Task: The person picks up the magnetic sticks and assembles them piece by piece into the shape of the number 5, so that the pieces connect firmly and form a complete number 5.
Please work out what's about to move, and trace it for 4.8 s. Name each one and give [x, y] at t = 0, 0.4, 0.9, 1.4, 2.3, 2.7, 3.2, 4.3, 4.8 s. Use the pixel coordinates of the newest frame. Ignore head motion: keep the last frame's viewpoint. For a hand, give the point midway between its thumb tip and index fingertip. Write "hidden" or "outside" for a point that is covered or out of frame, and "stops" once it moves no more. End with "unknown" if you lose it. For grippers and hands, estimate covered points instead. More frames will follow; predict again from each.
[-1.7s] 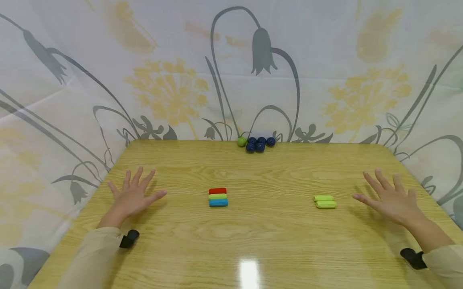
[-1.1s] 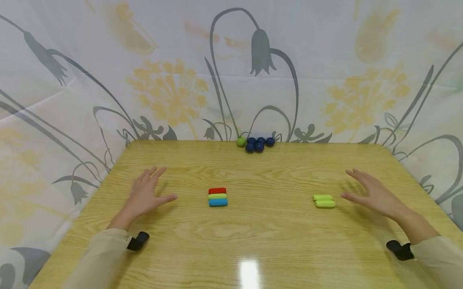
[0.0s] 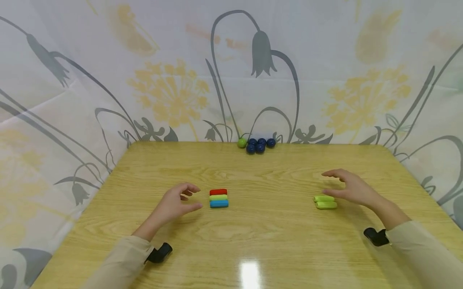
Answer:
light blue magnetic stick: [219, 204] [219, 204] [219, 204] [221, 204] [234, 211] [242, 209] [250, 209] [253, 209] [254, 209]
left hand: [204, 197] [211, 199] [218, 204] [222, 206] [234, 210] [242, 208] [250, 209] stops
right hand: [323, 182] [318, 183] [311, 181] [306, 178] [293, 171] [290, 167] [284, 161] [276, 147] [277, 145]

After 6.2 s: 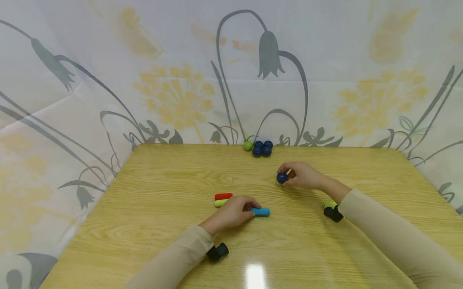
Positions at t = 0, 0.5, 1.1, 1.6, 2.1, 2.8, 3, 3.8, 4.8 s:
light blue magnetic stick: [260, 212] [261, 208] [263, 202] stops
dark blue magnetic ball: [282, 177] [282, 187] [283, 196] [282, 201] stops
left hand: [260, 210] [261, 206] [264, 200] [266, 198] [260, 192] [259, 178] [258, 175] [256, 158] [259, 148]
right hand: [281, 178] [281, 187] [282, 198] [281, 203] stops

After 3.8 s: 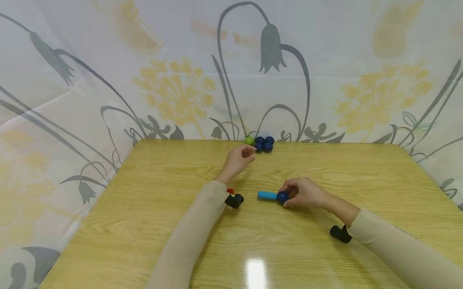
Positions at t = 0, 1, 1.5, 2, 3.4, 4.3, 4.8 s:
dark blue magnetic ball: [258, 148] [258, 146] [259, 152] [256, 160] [253, 192] [251, 197] [251, 196]
left hand: [258, 154] [261, 144] [265, 150] [262, 159] [256, 190] [245, 184] [231, 189]

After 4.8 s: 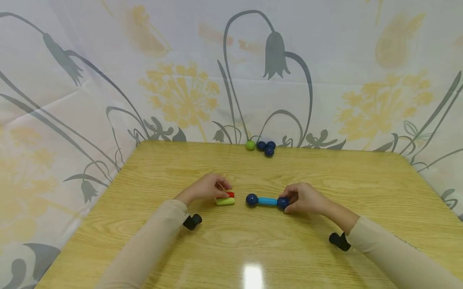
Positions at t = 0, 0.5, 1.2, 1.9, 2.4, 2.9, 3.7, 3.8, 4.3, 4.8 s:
red magnetic stick: [228, 195] [227, 194] [225, 187] [242, 203] [251, 213] stops
left hand: [232, 192] [230, 192] [230, 184] [247, 198] [254, 198] [260, 198] stops
right hand: [284, 204] [284, 204] [283, 204] [286, 203] [288, 203] [288, 203] [291, 195] [291, 191] [285, 180] [281, 168]

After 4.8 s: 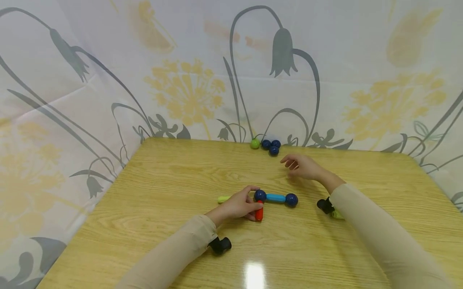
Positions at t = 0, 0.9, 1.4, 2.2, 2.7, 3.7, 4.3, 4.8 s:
dark blue magnetic ball: [273, 150] [277, 158] [287, 168] [289, 183] [286, 195] [269, 226] [266, 225] [262, 223]
right hand: [285, 167] [279, 156] [285, 168] [288, 183] [285, 197] [272, 227] [268, 224] [271, 220]

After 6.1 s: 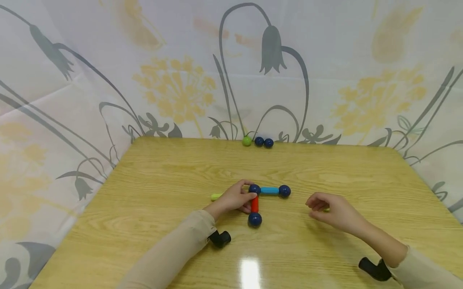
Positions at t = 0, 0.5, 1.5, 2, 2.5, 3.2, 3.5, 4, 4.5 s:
lime green magnetic stick: [326, 210] [326, 210] [332, 211] [328, 214] [316, 217] [293, 219] [282, 219] [272, 221] [271, 222]
right hand: [309, 209] [319, 208] [329, 213] [326, 216] [315, 216] [292, 218] [282, 219] [274, 221] [275, 215]

